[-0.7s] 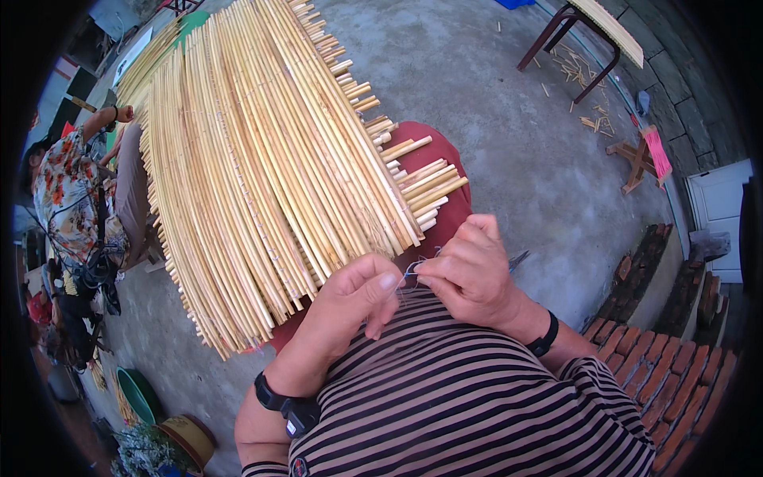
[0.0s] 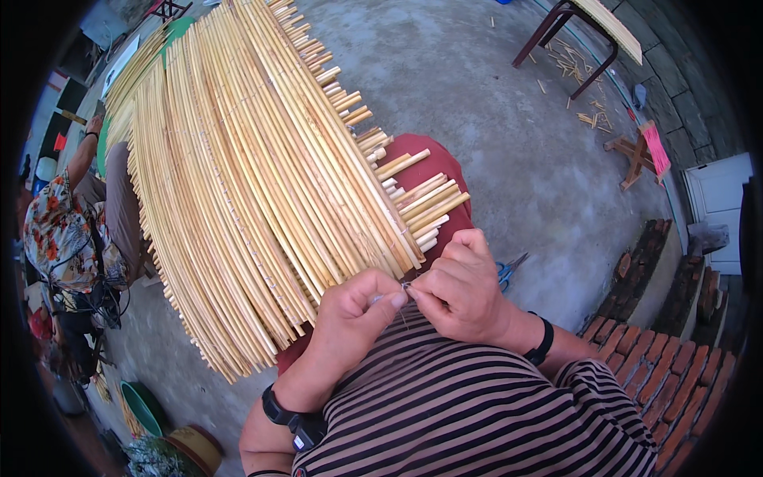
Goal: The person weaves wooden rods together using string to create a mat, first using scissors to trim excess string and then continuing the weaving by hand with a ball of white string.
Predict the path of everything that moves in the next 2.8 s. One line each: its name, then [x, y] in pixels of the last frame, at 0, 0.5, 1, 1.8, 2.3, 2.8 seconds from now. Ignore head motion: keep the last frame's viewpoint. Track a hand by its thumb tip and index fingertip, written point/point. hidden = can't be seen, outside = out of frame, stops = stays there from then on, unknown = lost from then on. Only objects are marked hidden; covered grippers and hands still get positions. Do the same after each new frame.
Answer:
thin white string: [404, 290] [408, 287] [425, 295] [385, 270] [351, 334] [345, 337]
left hand: [405, 295]/[404, 301] [402, 297]/[404, 300] [425, 315]/[421, 318] [351, 284]/[383, 277] [138, 370]/[124, 349] [193, 408]/[185, 395]
right hand: [419, 291]/[431, 292] [422, 289]/[425, 288] [430, 271]/[435, 266] [437, 267]/[437, 263] [465, 258]/[469, 258] [457, 268]/[461, 266]

